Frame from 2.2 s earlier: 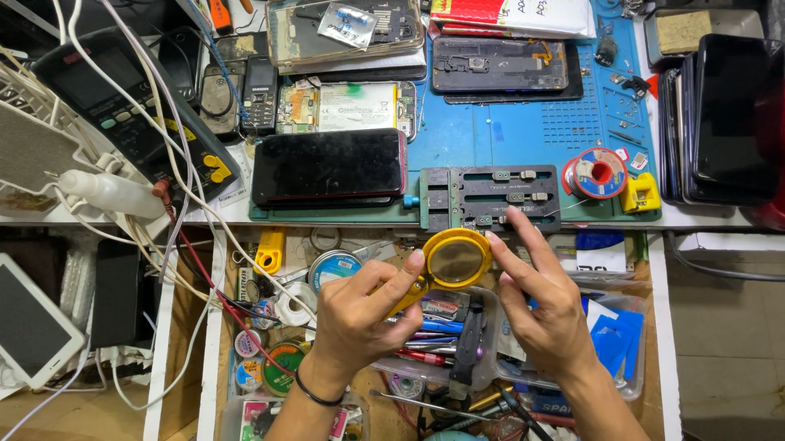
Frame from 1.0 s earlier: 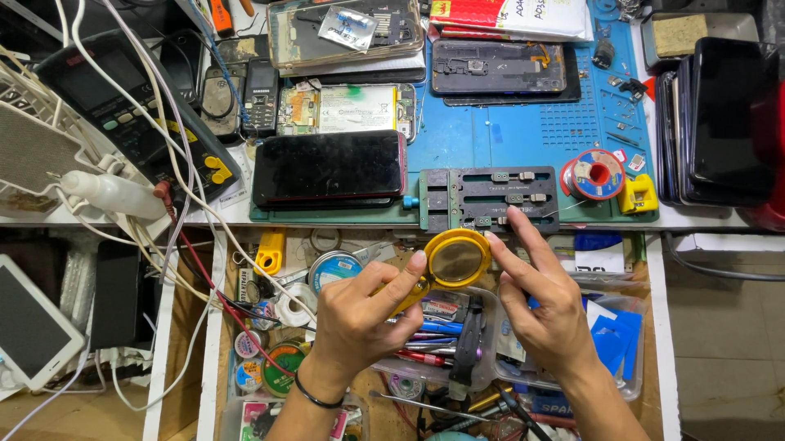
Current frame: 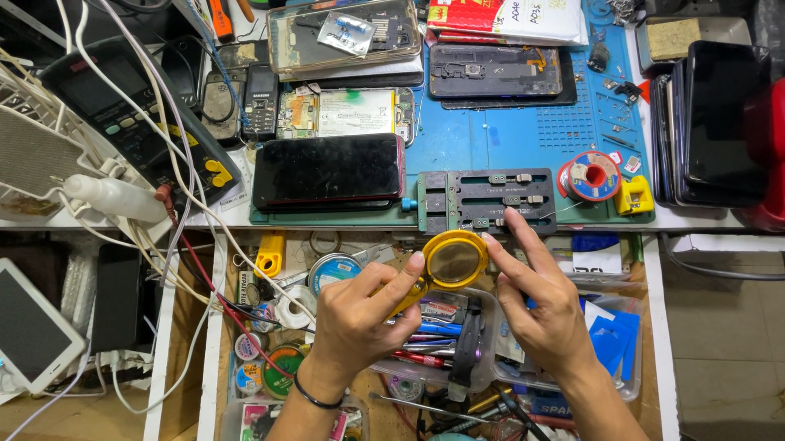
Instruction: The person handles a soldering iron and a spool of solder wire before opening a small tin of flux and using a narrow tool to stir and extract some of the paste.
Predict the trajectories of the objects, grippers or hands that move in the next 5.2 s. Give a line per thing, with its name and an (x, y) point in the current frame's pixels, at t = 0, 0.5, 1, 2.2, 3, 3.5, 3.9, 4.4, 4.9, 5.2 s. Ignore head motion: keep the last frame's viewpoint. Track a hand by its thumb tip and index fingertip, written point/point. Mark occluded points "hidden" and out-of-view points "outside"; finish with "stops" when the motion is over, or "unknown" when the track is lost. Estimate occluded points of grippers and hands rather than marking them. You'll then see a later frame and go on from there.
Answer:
yellow magnifying glass: (440, 269) (440, 269) (441, 269) (441, 270) (442, 270) (442, 271) (443, 270) (441, 270) (435, 269) (354, 232)
left hand: (401, 289)/(420, 257) (402, 290)/(420, 257) (402, 289)/(421, 257) (400, 291)/(421, 258) (400, 290)/(421, 259) (400, 291)/(421, 259) (399, 291)/(422, 258) (401, 290)/(421, 257) (412, 290)/(418, 252) (368, 263)/(347, 223)
right hand: (504, 275)/(487, 237) (505, 275)/(487, 237) (506, 275)/(487, 237) (507, 274)/(488, 238) (508, 274)/(489, 238) (507, 274)/(488, 238) (507, 274)/(488, 238) (507, 274)/(488, 238) (503, 270)/(487, 226) (525, 243)/(515, 206)

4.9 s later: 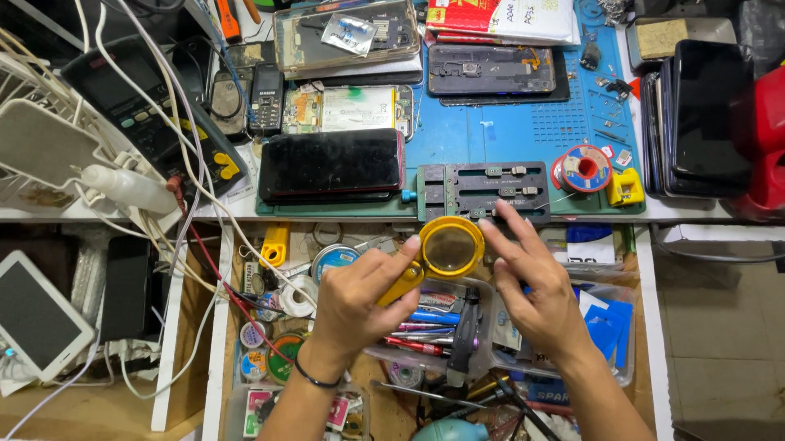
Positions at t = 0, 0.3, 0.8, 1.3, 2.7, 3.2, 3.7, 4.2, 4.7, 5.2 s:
yellow magnifying glass: (434, 260) (355, 224) (325, 206) (301, 197) (427, 313) stops
round metal flux tin: (336, 268) (336, 268) (336, 268) (336, 268) (331, 253) (494, 275) (511, 272) (535, 239) (550, 243) (580, 243)
round tin lid with blue label: (336, 266) (336, 266) (336, 266) (336, 266) (330, 249) (488, 275) (504, 273) (526, 241) (514, 244) (508, 247)
left hand: (412, 282)/(417, 245) (369, 255)/(349, 217) (342, 234)/(318, 198) (321, 226)/(296, 194) (329, 280)/(345, 224) (502, 305)/(505, 240) (538, 295)/(540, 247) (526, 286)/(557, 231) (529, 275)/(509, 223) (515, 291)/(482, 232)
right hand: (500, 263)/(485, 220) (521, 236)/(511, 200) (522, 229)/(518, 226) (513, 233)/(513, 246) (536, 219)/(520, 222) (551, 231)/(455, 215) (540, 230)/(491, 209) (576, 208)/(520, 200) (595, 233)/(529, 207) (622, 251)/(561, 211)

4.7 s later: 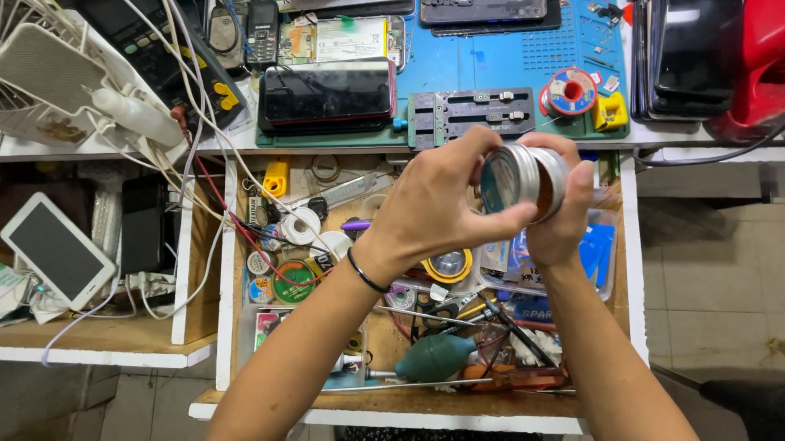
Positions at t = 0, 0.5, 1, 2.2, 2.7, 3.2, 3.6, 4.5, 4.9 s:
yellow magnifying glass: (439, 262) (439, 262) (439, 262) (439, 262) (454, 226) (443, 234) (322, 212) (376, 207) (395, 235)
round metal flux tin: (546, 183) (576, 179) (566, 183) (601, 190) (621, 192) (636, 189) (634, 178) (622, 168) (617, 169)
round tin lid with blue label: (509, 180) (504, 187) (490, 172) (527, 174) (545, 173) (566, 167) (562, 159) (554, 149) (548, 149)
left hand: (521, 207)/(503, 158) (510, 229)/(477, 169) (486, 217)/(468, 142) (416, 248)/(443, 230) (419, 246)/(428, 225) (411, 254)/(425, 226) (318, 247)/(309, 207) (362, 236)/(362, 196) (440, 274)/(431, 290)
right hand: (590, 166)/(526, 147) (616, 181)/(558, 147) (581, 143)/(555, 153) (617, 147)/(589, 152) (653, 149)/(613, 151) (676, 147)/(636, 148) (665, 141)/(622, 140) (645, 143)/(610, 130) (637, 142)/(606, 131)

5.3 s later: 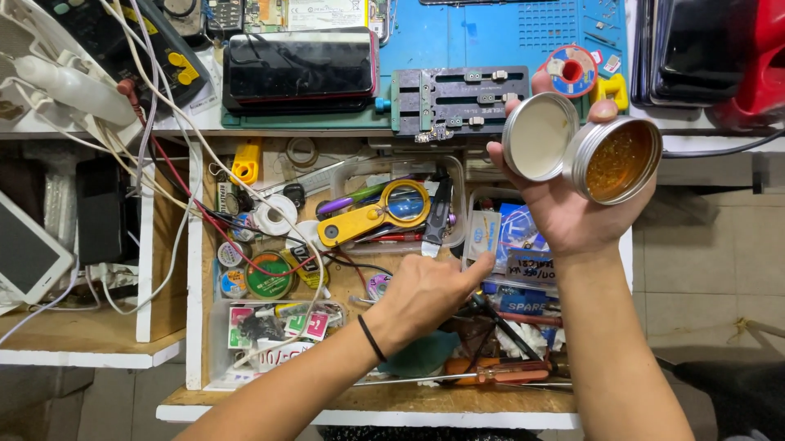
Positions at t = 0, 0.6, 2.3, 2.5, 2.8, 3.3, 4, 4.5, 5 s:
round metal flux tin: (614, 160) (608, 165) (704, 174) (697, 208) (610, 217) (558, 231) (516, 243) (503, 247) (501, 250)
round tin lid with blue label: (540, 136) (533, 142) (608, 139) (608, 168) (529, 191) (491, 209) (460, 226) (451, 228) (449, 231)
narrow metal tool with dark handle: hidden hidden hidden (477, 343) (366, 362) (407, 213) (463, 259) (466, 274) (468, 275)
left hand: (454, 270)/(491, 253) (496, 282)/(498, 276) unknown
right hand: (637, 130)/(602, 123) (631, 133)/(597, 126) (771, 117)/(702, 117) (755, 157)/(695, 159) (651, 174)/(591, 176) (604, 192)/(540, 190) (567, 206)/(499, 206) (553, 211)/(485, 211) (550, 210)/(482, 215)

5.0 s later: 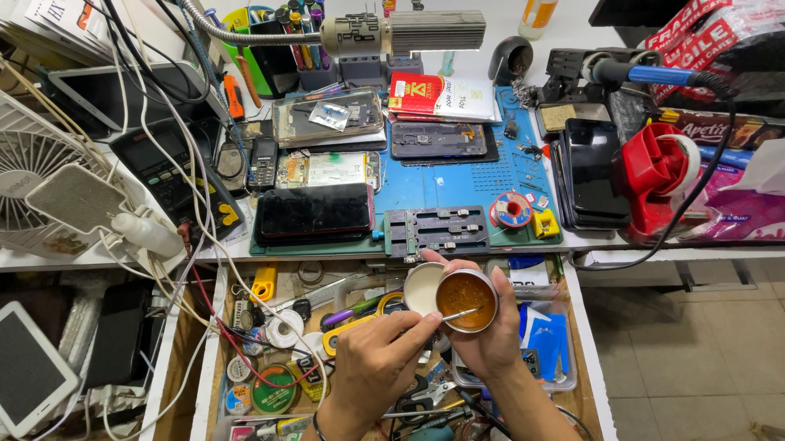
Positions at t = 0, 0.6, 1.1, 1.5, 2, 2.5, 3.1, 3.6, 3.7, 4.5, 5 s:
round metal flux tin: (466, 301) (465, 301) (465, 300) (464, 299) (463, 300) (467, 299) (465, 298) (465, 299) (466, 300) (475, 294) (514, 268)
round tin lid with blue label: (426, 289) (423, 290) (424, 290) (422, 290) (421, 291) (424, 289) (423, 290) (422, 290) (423, 291) (434, 289) (473, 262)
narrow metal tool with dark handle: (442, 320) (440, 320) (437, 317) (441, 318) (439, 318) (439, 316) (442, 318) (441, 320) (444, 319) (406, 290) (380, 252)
left hand: (423, 325)/(437, 315) (426, 328)/(436, 314) (426, 324)/(434, 313) (430, 326)/(438, 313) (430, 328)/(434, 312) (428, 321)/(432, 312) (433, 326)/(437, 313) (433, 326)/(436, 315) (435, 328)/(438, 315) (403, 306)/(407, 289) (365, 260)/(376, 248)
right hand: (496, 268)/(449, 276) (494, 268)/(447, 275) (493, 266)/(449, 274) (493, 265)/(447, 273) (491, 266)/(445, 275) (495, 266)/(447, 272) (493, 266)/(447, 273) (493, 266)/(447, 274) (494, 266)/(447, 274) (504, 261)/(457, 267) (548, 248)/(501, 242)

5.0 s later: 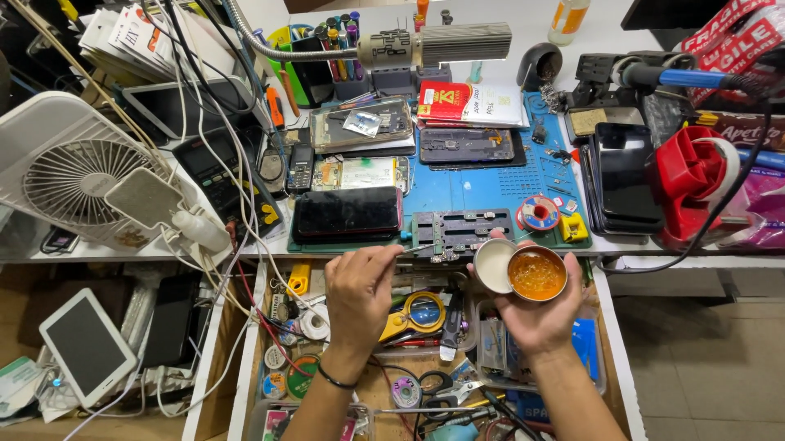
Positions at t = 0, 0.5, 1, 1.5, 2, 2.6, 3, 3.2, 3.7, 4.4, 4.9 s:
round metal flux tin: (537, 273) (536, 273) (534, 273) (535, 274) (527, 277) (522, 278) (520, 278) (519, 278) (522, 279) stops
narrow metal tool with dark handle: (404, 252) (410, 262) (411, 262) (412, 263) (471, 295) (488, 299) (491, 299) (490, 299) (472, 291) (400, 266) (404, 270)
left hand: (389, 259)/(400, 249) (393, 276)/(408, 263) (391, 275)/(409, 262) (393, 276)/(410, 262) (460, 303)/(466, 287) (471, 307)/(484, 294) (473, 308)/(485, 295) (472, 309)/(484, 294) (462, 304)/(471, 289) (391, 277)/(401, 266) (397, 283)/(405, 274)
right hand: (574, 255)/(525, 247) (575, 249)/(522, 243) (573, 250)/(520, 244) (572, 250)/(520, 243) (563, 254)/(512, 248) (555, 254)/(510, 249) (553, 254)/(508, 250) (552, 255)/(507, 250) (554, 255)/(509, 249) (562, 256)/(512, 252) (563, 256)/(513, 252)

